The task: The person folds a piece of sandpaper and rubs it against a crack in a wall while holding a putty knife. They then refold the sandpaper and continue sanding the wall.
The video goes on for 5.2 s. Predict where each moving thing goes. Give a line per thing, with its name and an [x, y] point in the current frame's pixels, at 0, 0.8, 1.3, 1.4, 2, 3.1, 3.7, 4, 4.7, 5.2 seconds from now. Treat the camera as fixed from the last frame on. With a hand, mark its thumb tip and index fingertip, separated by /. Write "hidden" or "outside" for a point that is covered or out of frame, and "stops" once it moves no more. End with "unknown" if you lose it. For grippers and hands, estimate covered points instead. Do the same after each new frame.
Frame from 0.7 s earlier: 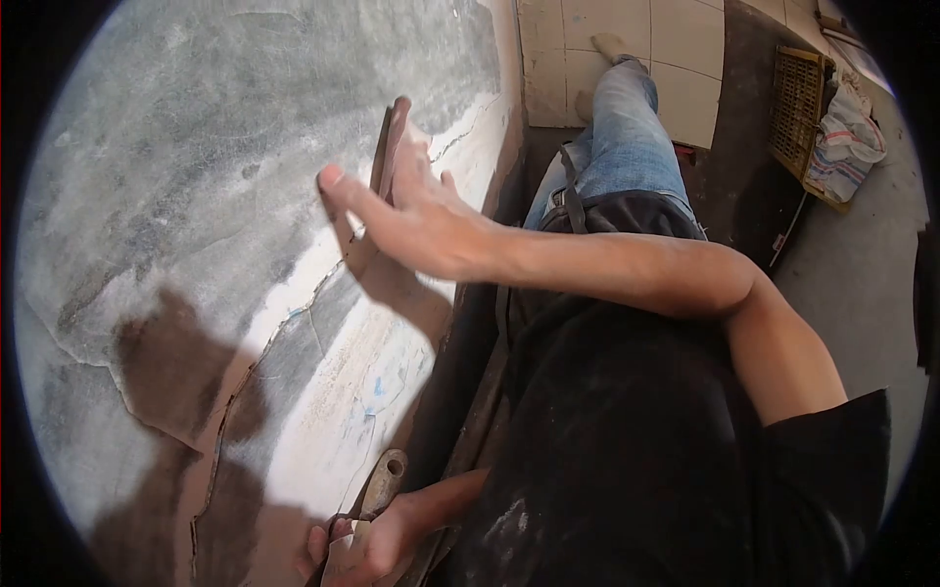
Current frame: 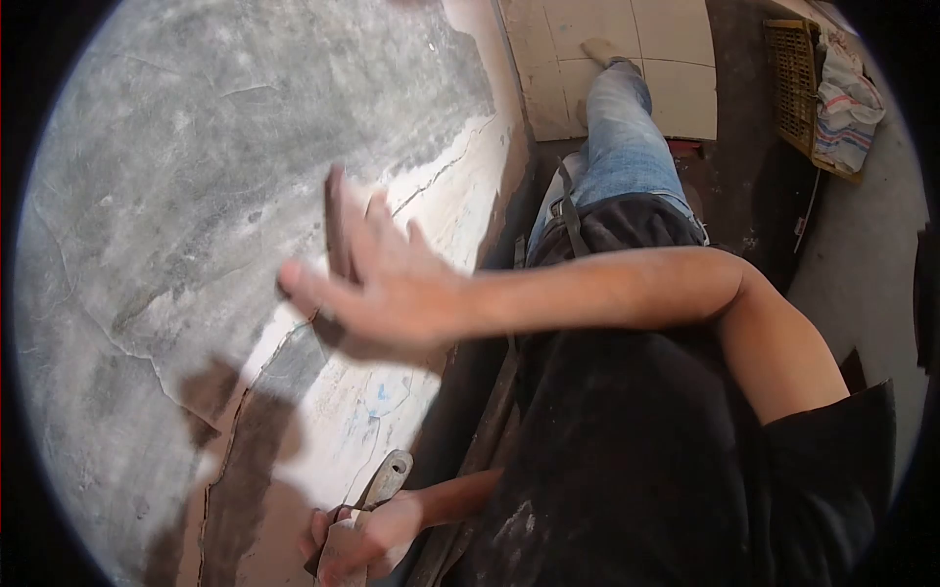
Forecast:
folded piece of sandpaper: [361, 203] [353, 203] [353, 207] [381, 169] [377, 173] [365, 179] [364, 208] [367, 198] [354, 204] [352, 215]
right hand: [285, 262]/[364, 170] [276, 282]/[351, 181] [282, 279]/[360, 178] [306, 219]/[381, 159] [297, 253]/[360, 166] [283, 258]/[362, 175] [291, 290]/[360, 183] [291, 282]/[359, 183] [279, 299]/[353, 188] [287, 313]/[352, 198]

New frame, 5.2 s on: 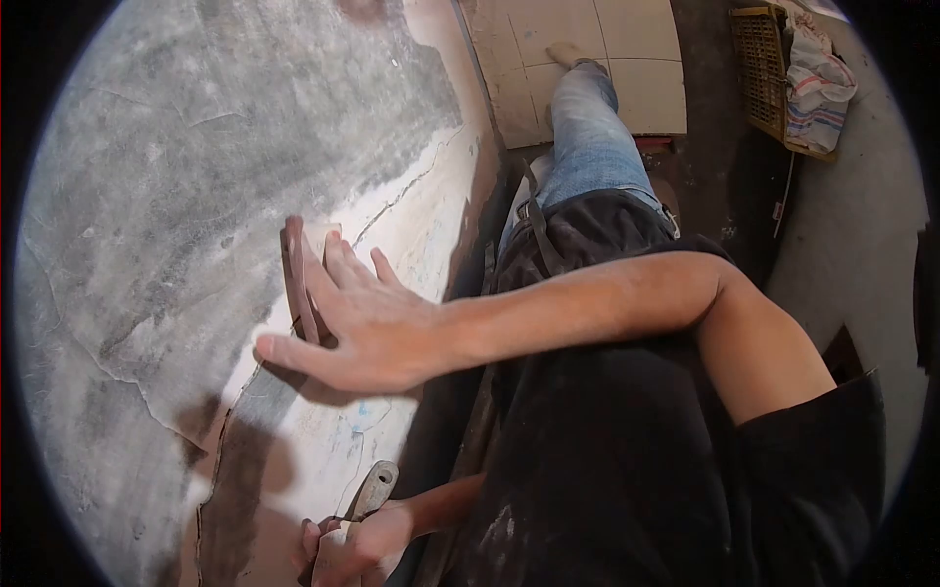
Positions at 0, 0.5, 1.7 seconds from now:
folded piece of sandpaper: [319, 235] [340, 199] [323, 211]
right hand: [261, 334]/[319, 219] [261, 268]/[336, 181] [252, 301]/[317, 212]

